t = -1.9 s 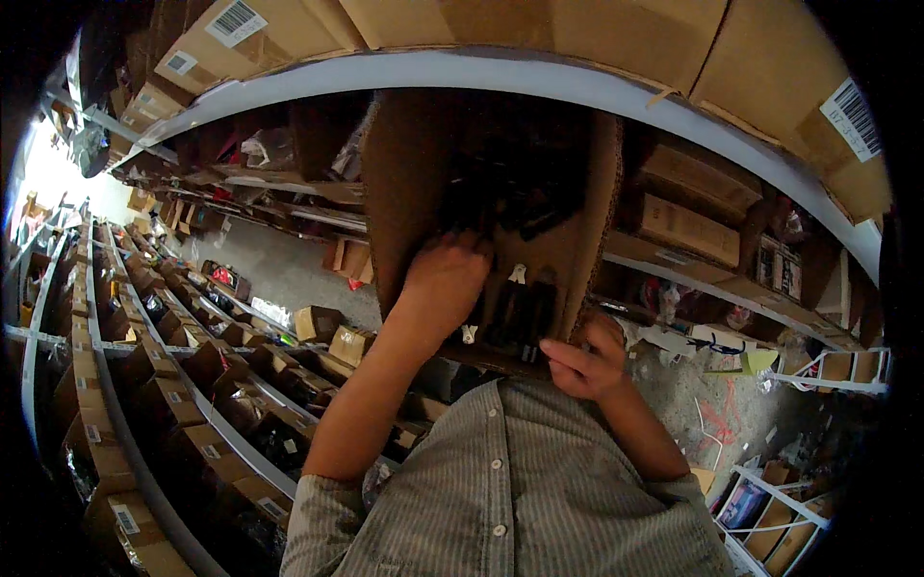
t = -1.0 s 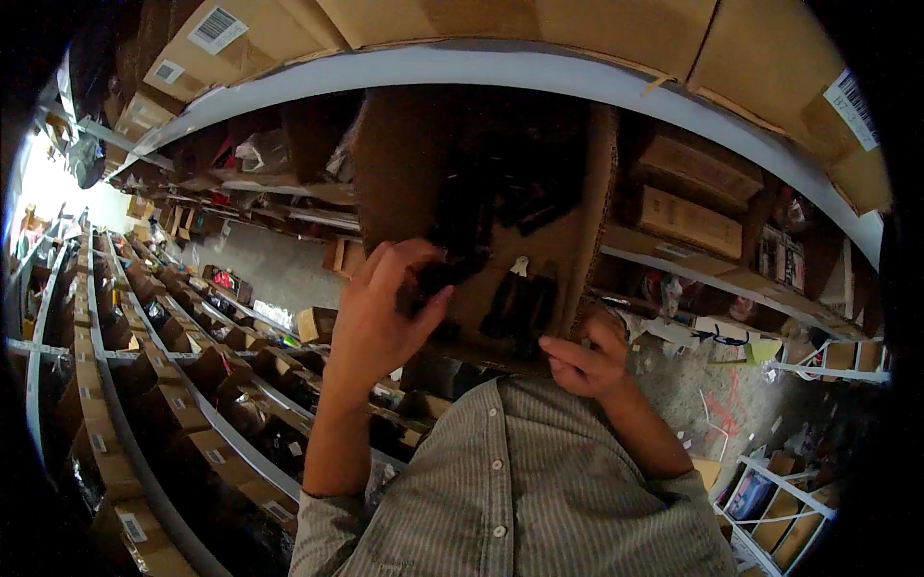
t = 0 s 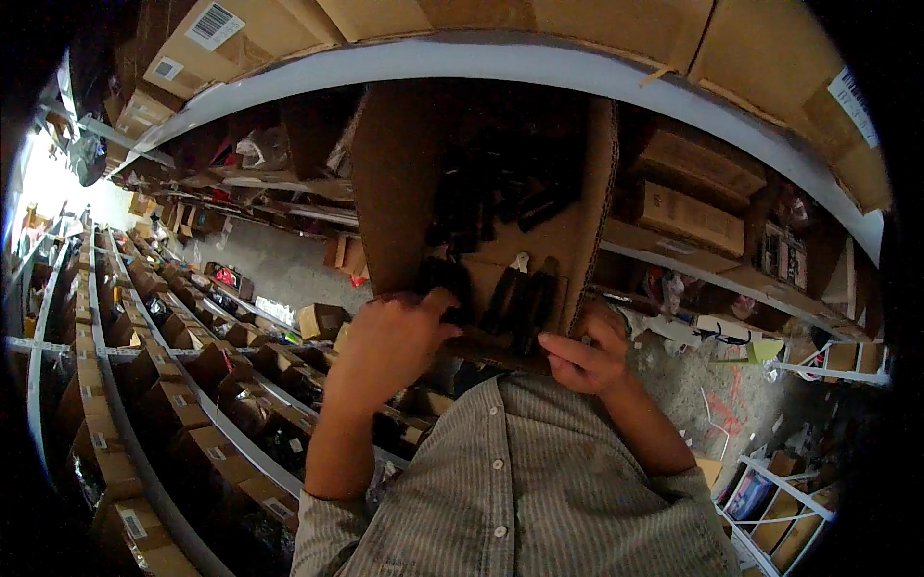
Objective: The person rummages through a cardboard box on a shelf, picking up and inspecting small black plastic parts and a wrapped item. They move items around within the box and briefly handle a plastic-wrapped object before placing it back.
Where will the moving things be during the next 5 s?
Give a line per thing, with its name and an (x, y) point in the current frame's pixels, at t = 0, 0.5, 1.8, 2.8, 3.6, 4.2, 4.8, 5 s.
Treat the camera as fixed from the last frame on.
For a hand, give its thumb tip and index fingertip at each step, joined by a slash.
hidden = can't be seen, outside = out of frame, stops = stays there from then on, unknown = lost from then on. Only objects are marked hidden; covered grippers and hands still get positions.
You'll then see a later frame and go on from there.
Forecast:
black metal-tipped part: (448, 286) (443, 284) (446, 274) (443, 277) (453, 270) (435, 270) hidden hidden
black metal-tipped part: (508, 294) (508, 294) (508, 294) (508, 294) (508, 294) (508, 294) (508, 290) (489, 297)
black plastic part: (539, 303) (539, 303) (539, 303) (539, 303) (539, 303) (539, 303) (539, 303) (517, 301)
left hand: (453, 332)/(443, 309) (416, 329)/(422, 312) (432, 311)/(437, 280) (418, 304)/(430, 284) (444, 294)/(433, 276) (435, 299)/(430, 304) (490, 335)/(492, 316) (464, 330)/(469, 315)

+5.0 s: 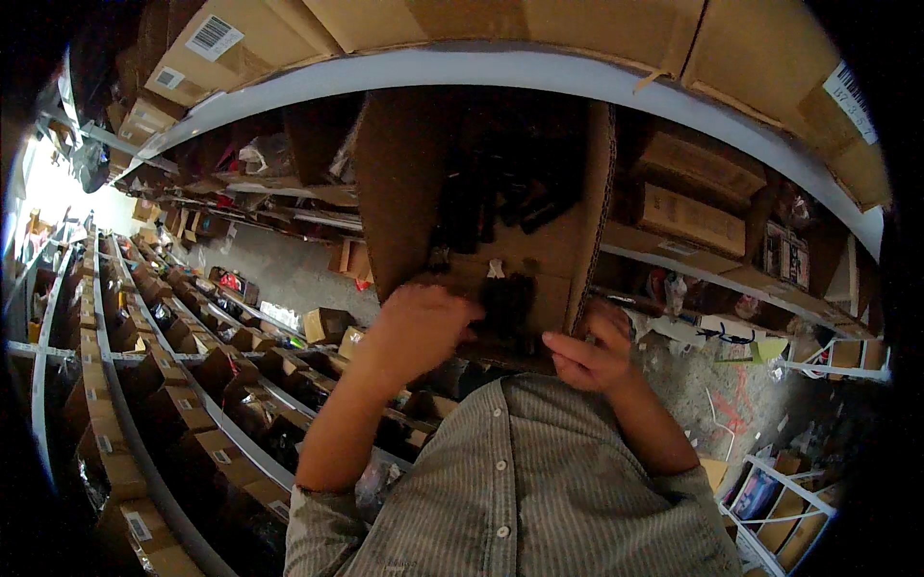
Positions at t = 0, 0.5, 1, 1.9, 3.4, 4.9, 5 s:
open cardboard box: (485, 226) (489, 227) (485, 225) (488, 225) (515, 220) (521, 229) (523, 229)
black plastic part: (520, 304) (503, 292) (495, 269) (492, 281) stops
left hand: (468, 333)/(472, 318) (445, 309)/(445, 308) (505, 331)/(509, 305) (434, 340)/(408, 274) (459, 352)/(424, 294) stops
right hand: (558, 351)/(546, 338) (557, 354)/(545, 337) (558, 349)/(545, 336) (559, 350)/(550, 338) (471, 227)/(471, 203) (473, 237)/(464, 222) (472, 236)/(463, 222)

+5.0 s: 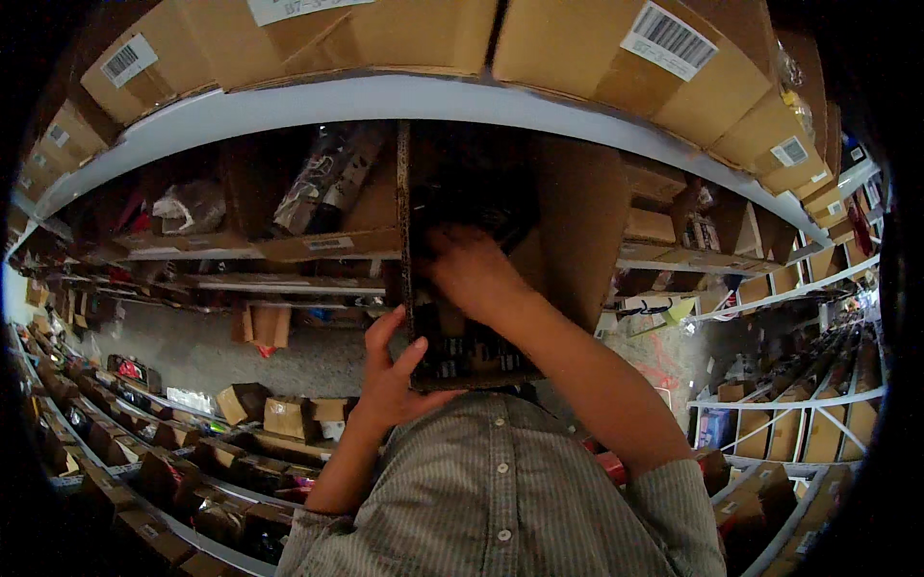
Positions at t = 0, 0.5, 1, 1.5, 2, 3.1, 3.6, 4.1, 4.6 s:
open cardboard box: (502, 257) (494, 256) (485, 250) (487, 260) (493, 273) (480, 277) (492, 270) stops
black plastic part: (478, 311) (478, 311) (478, 311) (478, 311) (478, 311) (478, 311) (477, 342) (453, 336) (439, 328)
left hand: (457, 387)/(426, 339) (459, 388)/(441, 348) (484, 375)/(477, 360) (468, 390)/(452, 385) (462, 427)/(450, 430) (461, 431)/(464, 432) (468, 428)/(460, 434) stops
right hand: (439, 274)/(424, 262) (526, 329)/(522, 306) (542, 366)/(538, 360) (513, 294)/(504, 263) (502, 293)/(484, 272) (535, 418)/(560, 390) (481, 394)/(482, 377) (472, 379)/(471, 365) (473, 360)/(466, 342)

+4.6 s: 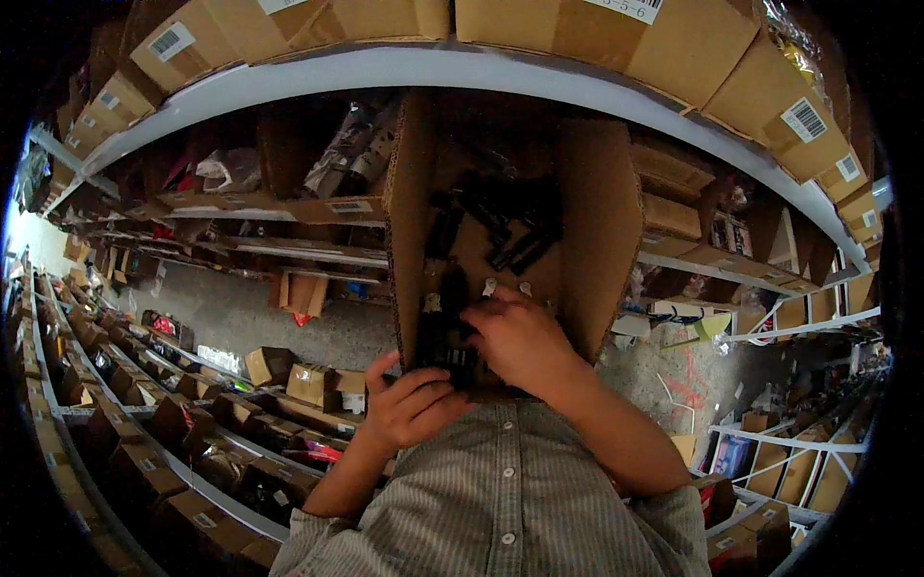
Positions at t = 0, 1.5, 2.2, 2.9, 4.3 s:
black metal-tipped part: (442, 231) (442, 231) (442, 231) (452, 224) (475, 284)
left hand: (465, 402)/(455, 405) (480, 396)/(468, 398) (484, 397)/(471, 395) (485, 394)/(469, 395) (477, 394)/(465, 392)
right hand: (479, 334)/(474, 315) (492, 287)/(477, 272) (509, 267)/(480, 254) (489, 242)/(474, 225) (489, 292)/(491, 277)

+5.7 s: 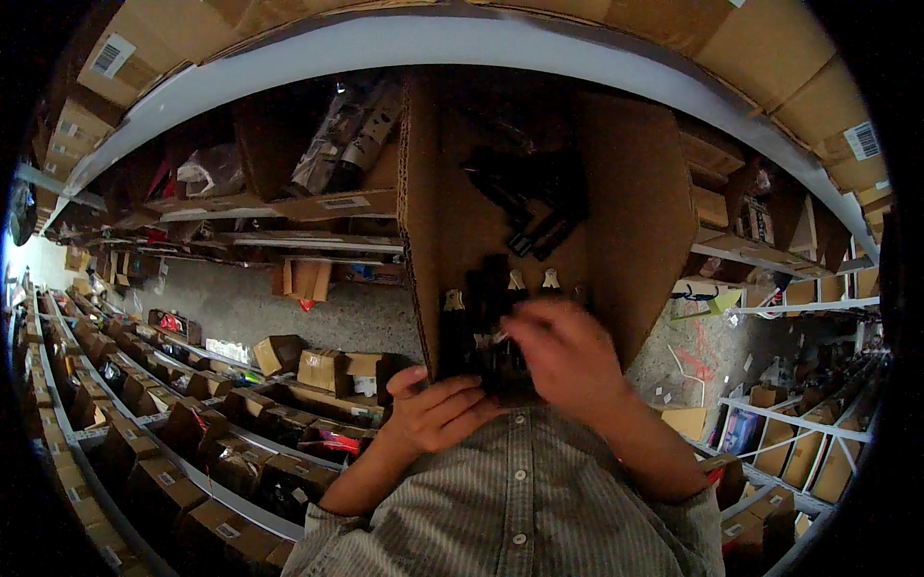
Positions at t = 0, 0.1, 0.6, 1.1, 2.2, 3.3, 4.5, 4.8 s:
black metal-tipped part: (505, 329) (547, 278) (489, 281) (488, 283) (470, 291) (477, 294) stops
plastic-wrapped black part: hidden hidden hidden hidden hidden (522, 217) (501, 288) (512, 363)
left hand: (493, 406)/(487, 407) (495, 407)/(489, 408) (499, 406)/(496, 405) (497, 407)/(493, 408) (500, 407)/(495, 406) (498, 407)/(493, 405) (497, 405)/(492, 401) (500, 401)/(494, 381)
right hand: (521, 347)/(515, 321) (536, 293)/(540, 259) (508, 277)/(499, 242) (505, 300)/(511, 262) (492, 339)/(480, 308) (518, 325)/(515, 291) (550, 328)/(556, 310) (537, 401)/(557, 398)

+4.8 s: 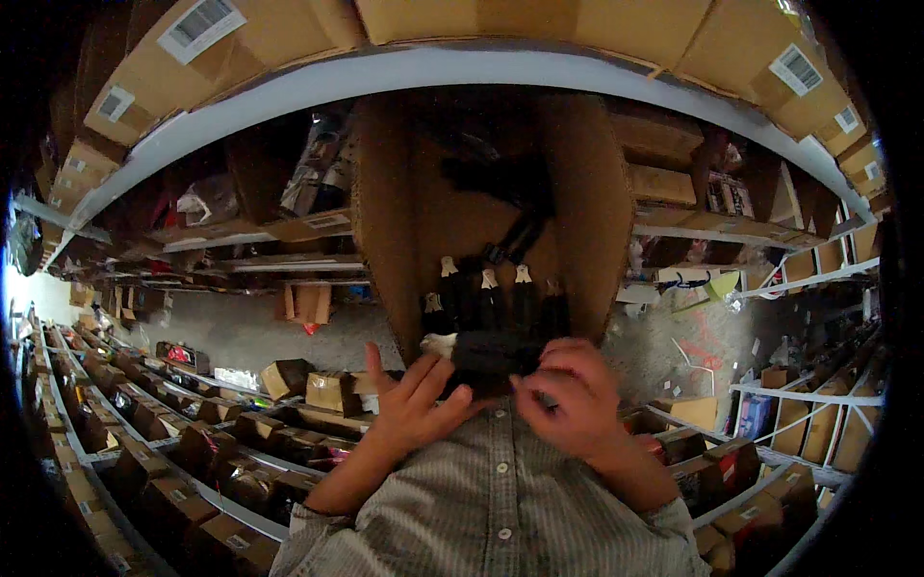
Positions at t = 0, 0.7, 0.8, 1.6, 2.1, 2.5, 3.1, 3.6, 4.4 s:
plastic-wrapped black part: (484, 353) (475, 378) (495, 345) (540, 298) (546, 307) (547, 309) hidden hidden hidden
black plastic part: (520, 237) (520, 237) (520, 237) (520, 237) (520, 237) (520, 237) (524, 221) (522, 287) (516, 297)
left hand: (483, 395)/(470, 373) (486, 411)/(481, 373) (496, 384)/(495, 351) (539, 298)/(529, 277) (537, 329)/(537, 298) (543, 360)/(540, 339) (504, 252)/(496, 224) (515, 313)/(510, 287) (498, 344)/(515, 318)
right hand: (512, 389)/(527, 383) (561, 347)/(578, 298) (563, 344)/(580, 295) (566, 338)/(579, 290) (565, 338)/(582, 286) stops

